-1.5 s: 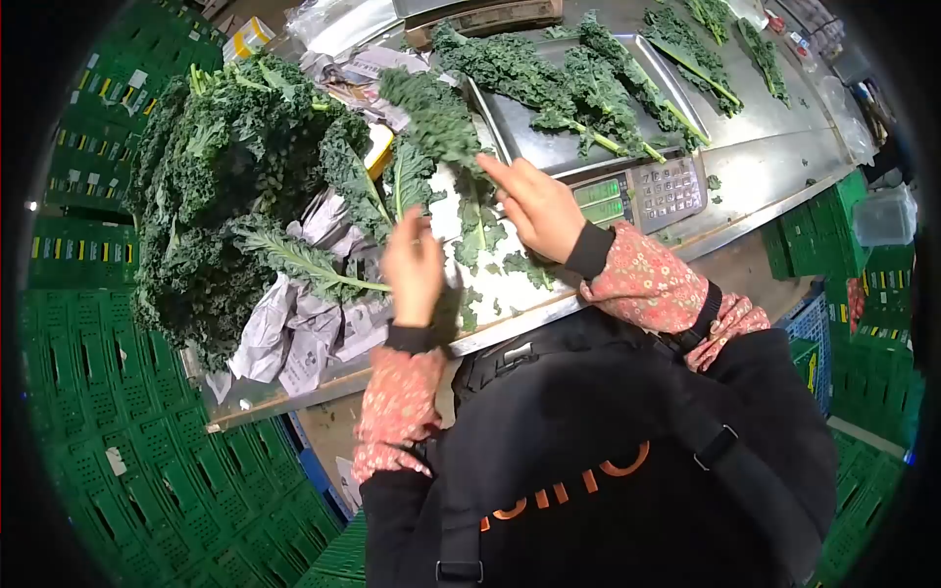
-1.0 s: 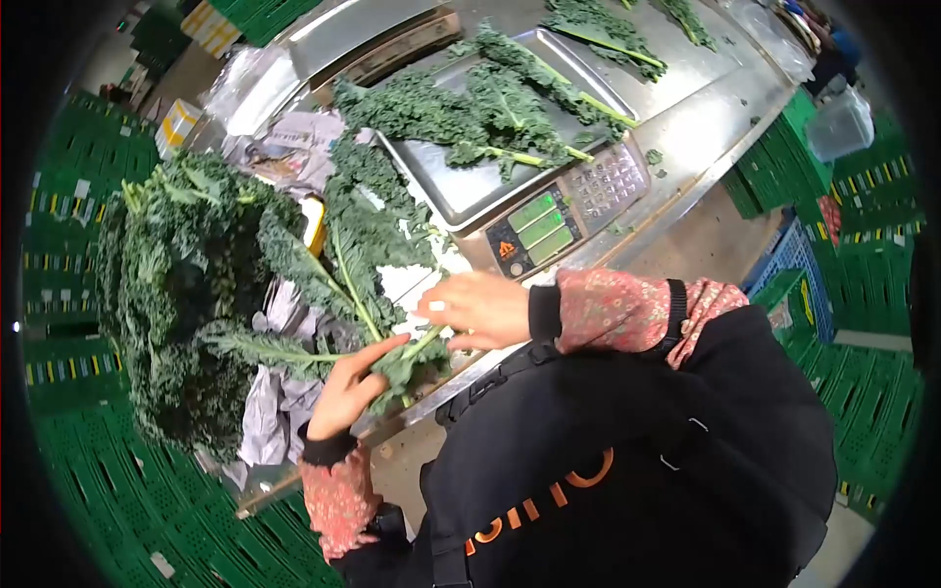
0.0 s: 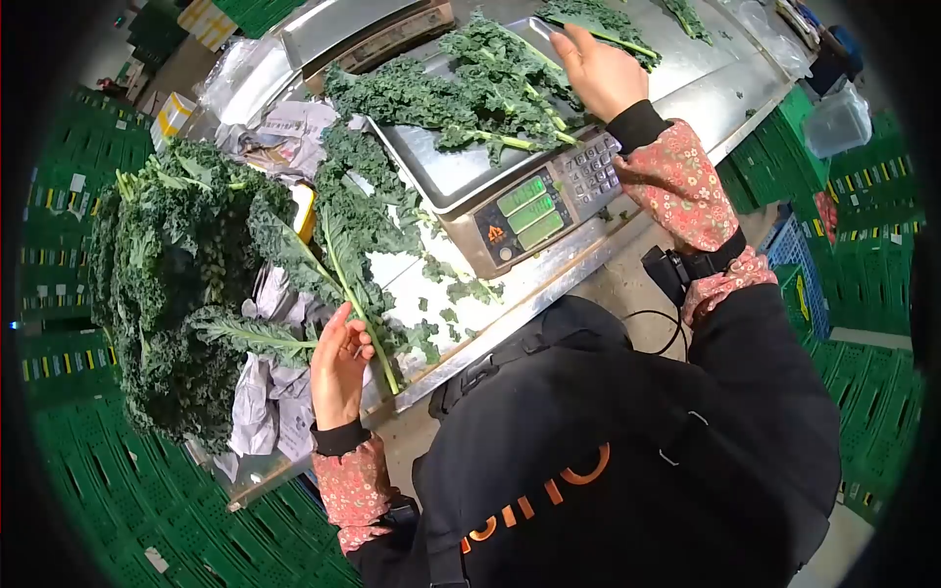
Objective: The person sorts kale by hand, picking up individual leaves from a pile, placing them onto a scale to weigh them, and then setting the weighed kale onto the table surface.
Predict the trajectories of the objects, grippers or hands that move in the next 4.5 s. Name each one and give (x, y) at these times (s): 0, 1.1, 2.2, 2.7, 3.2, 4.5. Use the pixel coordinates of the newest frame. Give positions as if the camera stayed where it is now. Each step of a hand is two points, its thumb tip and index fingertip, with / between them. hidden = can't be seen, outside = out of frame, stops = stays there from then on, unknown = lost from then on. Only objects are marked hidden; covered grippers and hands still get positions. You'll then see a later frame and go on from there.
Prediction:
bunch of kale leaves: (456, 100) (456, 100) (456, 100) (456, 100) (456, 100) (408, 70)
narrow kale leaf: (532, 62) (523, 55) (557, 62) stops
long kale leaf: (350, 279) (332, 267) (229, 338) (210, 355) (217, 352) hidden
left hand: (338, 326)/(348, 305) (378, 332)/(346, 306) (327, 369)/(288, 362) (313, 361)/(276, 354) (312, 359)/(291, 343) (383, 81)/(392, 76)
right hand: (556, 41)/(571, 29) (538, 74)/(539, 68) (378, 229)/(387, 197) (353, 275)/(340, 232) (345, 300)/(326, 279) (499, 121)/(462, 80)

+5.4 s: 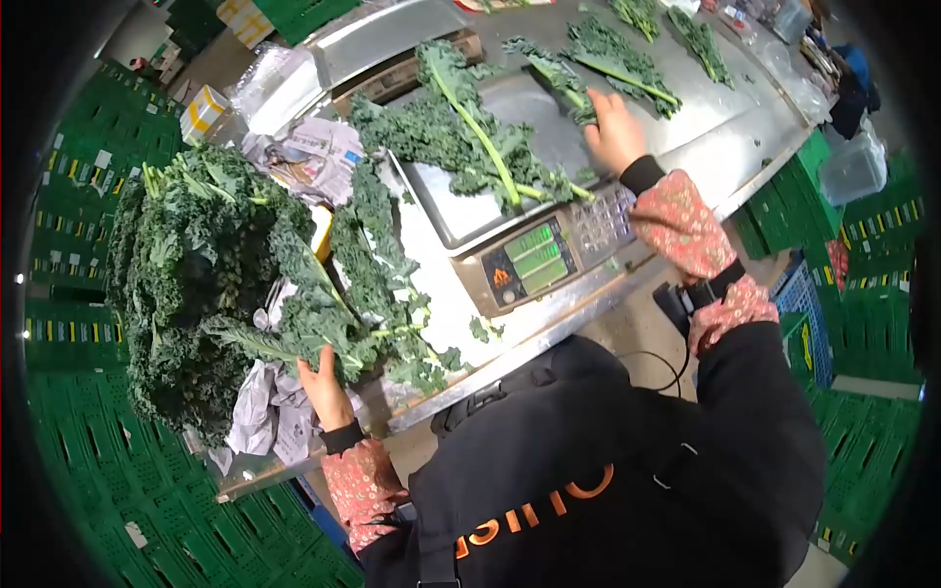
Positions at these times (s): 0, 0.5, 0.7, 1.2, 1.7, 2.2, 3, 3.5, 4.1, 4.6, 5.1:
bunch of kale leaves: (459, 135) (435, 121) (447, 105) outside (490, 11) (504, 22) stops
curly kale leaf: (272, 343) (274, 338) (273, 341) (298, 351) (305, 353) (313, 355) (262, 347) (239, 388) (256, 380) (291, 360) (314, 360)
bunch of kale leaves: hidden hidden hidden hidden hidden hidden (272, 274) (318, 274) (315, 334) (340, 297) (418, 64)
torn kale scraps: hidden (489, 72) (489, 72) (489, 72) (489, 72) (424, 118) (308, 160) stops
left hand: (327, 348)/(313, 338) (330, 351)/(303, 352) (328, 363)/(298, 368) (334, 367)/(313, 383) (339, 360)/(320, 377) (342, 357)/(323, 380) (327, 351)/(320, 350) (307, 400)/(303, 385) (308, 396)/(314, 375) (332, 395)/(344, 374) (332, 372)/(340, 358)
right hand: (592, 125)/(591, 92) (489, 180)/(492, 102) (513, 147)/(507, 81) (524, 9)/outside (492, 33)/(497, 4) (441, 137)/(434, 100) (299, 247)/(315, 244) (340, 330)/(354, 301) (340, 382)/(364, 361) (344, 324)/(340, 314) (417, 122)/(427, 104)

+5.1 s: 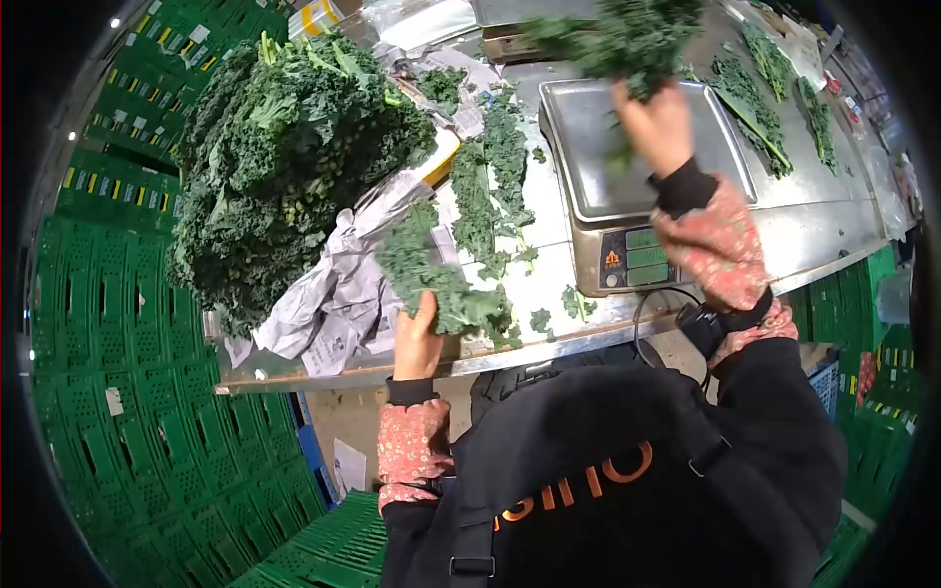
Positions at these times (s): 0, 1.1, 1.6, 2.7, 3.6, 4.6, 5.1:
curly kale leaf: (426, 272) (449, 201) (509, 167) hidden hidden hidden hidden
bunch of kale leaves: (632, 41) (652, 110) stops
small kale sprig: hidden hidden hidden hidden (773, 98) (489, 237) (483, 239)
broad kale leaf piece: hidden hidden hidden (477, 296) (477, 296) (405, 286) (420, 274)
left hand: (426, 293)/(435, 282) (460, 274)/(428, 247) (563, 228)/(547, 187) (432, 277)/(429, 260) (429, 284)/(427, 268) (392, 290)/(371, 259) (409, 282)/(390, 248)
right hand: (612, 89)/(620, 77) (521, 253)/(520, 200) (602, 243)/(594, 180) (704, 165)/(710, 164) (771, 122)/(770, 118) (722, 155)/(714, 141) (532, 241)/(524, 232)

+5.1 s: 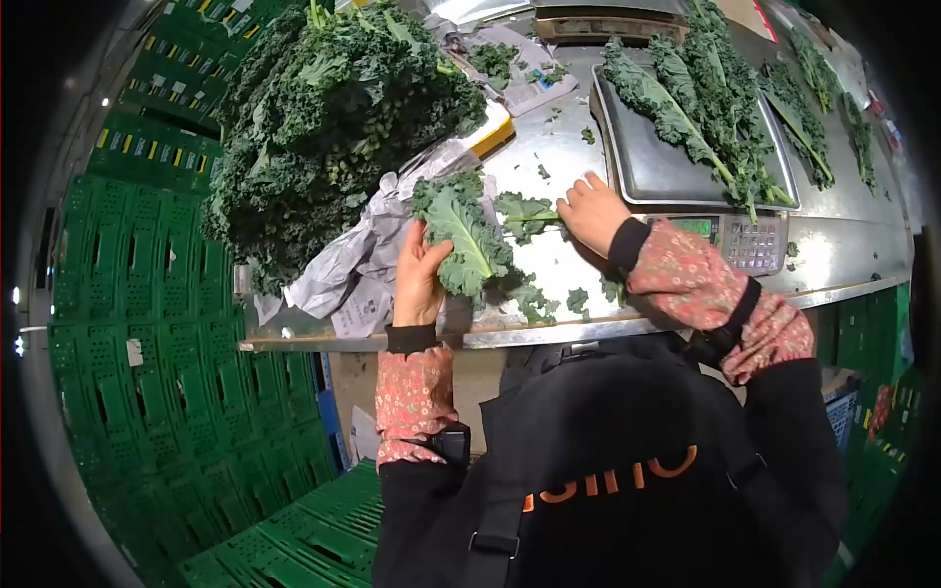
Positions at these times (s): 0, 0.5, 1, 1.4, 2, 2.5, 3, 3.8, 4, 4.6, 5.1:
bunch of kale leaves: (698, 110) (698, 110) (698, 110) (698, 110) (698, 110) (698, 110) (698, 110) (711, 71) (730, 88) outside outside
torn kale scraps: (494, 60) (494, 60) (494, 60) (478, 59) (540, 28) hidden hidden hidden hidden hidden hidden
small kale sprig: (526, 215) (508, 208) (521, 221) stops
broad kale leaf piece: (463, 238) (479, 230) (509, 255) stops
left hand: (451, 245)/(434, 212) (478, 249)/(468, 219) (461, 235)/(434, 217) (399, 251)/(394, 236) (376, 221)/(378, 211) (352, 248)/(350, 232) (528, 121)/(541, 121) (678, 96)/(678, 102) (675, 93)/(678, 100) (747, 11)/outside (433, 12)/outside
right hand: (577, 219)/(570, 209) (508, 249)/(518, 226) (529, 150)/(533, 117) (488, 69)/(483, 41) (531, 10)/(525, 7) (774, 81)/(770, 82) (773, 133)/(791, 118) (701, 133)/(704, 107) (740, 84)/(746, 66) (740, 23)/(739, 8) outside

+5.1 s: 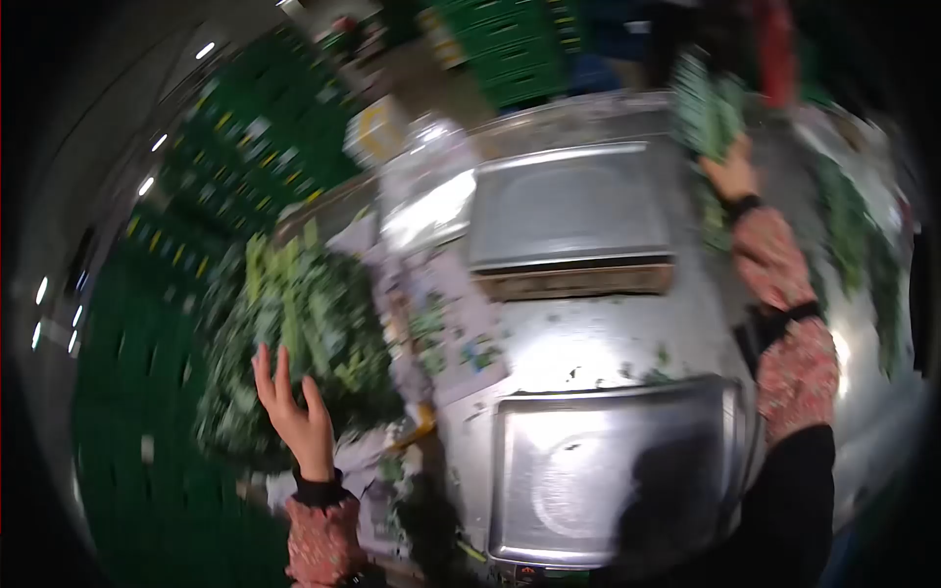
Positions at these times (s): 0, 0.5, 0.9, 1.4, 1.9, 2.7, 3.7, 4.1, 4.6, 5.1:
bunch of kale leaves: (709, 125) (722, 226) (774, 459) hidden hidden hidden hidden hidden hidden hidden
bunch of kale leaves: hidden hidden hidden hidden (258, 334) (333, 494) (447, 491) (443, 488) (660, 435) (653, 444)
handful of broad kale leaves: hidden hidden hidden hidden hidden hidden (365, 517) (372, 511) (382, 520) (400, 523)
left hand: (303, 381)/(283, 348) (258, 399)/(242, 386) (268, 404)/(243, 390) (264, 413)/(244, 391) (262, 426)/(249, 402) (289, 547)/(317, 531) (390, 551)/(389, 551) (364, 537)/(370, 534) (372, 544)/(364, 517) (381, 549)/(387, 538)
right hand: (707, 158)/(744, 138) (717, 201)/(728, 153) (408, 333)/(398, 265) (219, 336)/(182, 315) (201, 333)/(202, 328) (331, 573)/(307, 574) (426, 569)/(461, 536) (451, 576)/(457, 548) (640, 540)/(679, 527) outside

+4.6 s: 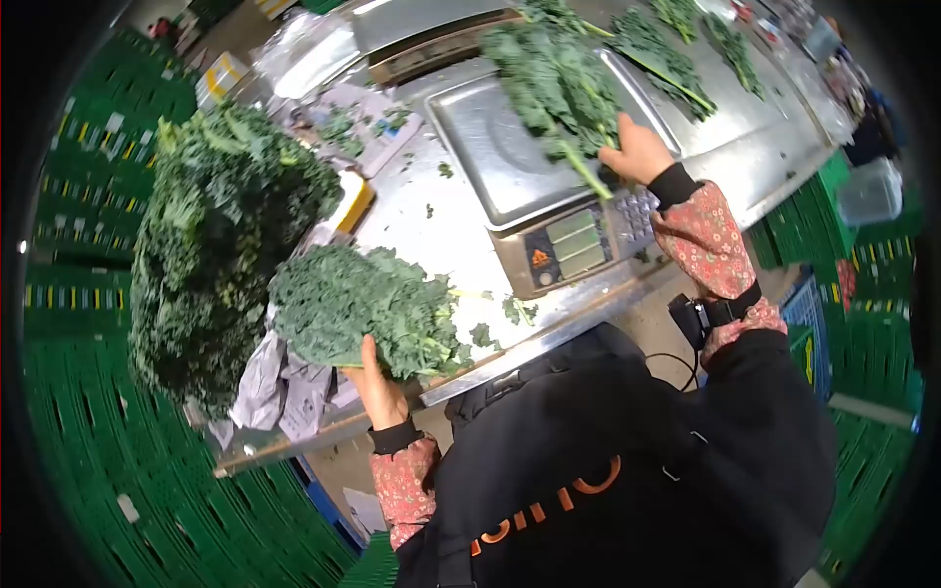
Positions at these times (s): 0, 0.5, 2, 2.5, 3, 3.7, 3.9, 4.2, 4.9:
bunch of kale leaves: (559, 91) (558, 102) (558, 102) (558, 102) (558, 102) (524, 83) (520, 69) outside outside
handful of broad kale leaves: (365, 309) (384, 304) (352, 324) (369, 310) (368, 315) (375, 307) (377, 309) (374, 303) (367, 293)
small kale stalk: hidden hidden (439, 230) (614, 113) (614, 113) hidden hidden hidden hidden
flat kale leaf: hidden hidden (360, 265) (405, 228) stops
left hand: (368, 341)/(344, 333) (381, 351)/(381, 343) (361, 356)/(347, 345) (373, 347)/(354, 340) (357, 363)/(342, 352) (361, 348)/(338, 344) (366, 345)/(343, 332) (367, 338)/(346, 337) (368, 319)/(348, 333)
right hand: (604, 149)/(625, 131) (674, 423)/(629, 404) (487, 250)/(483, 234) (631, 130)/(654, 109) (664, 128)/(681, 110) (569, 150)/(608, 84) (584, 121)/(601, 69) (616, 36)/(638, 10) (553, 7)/outside

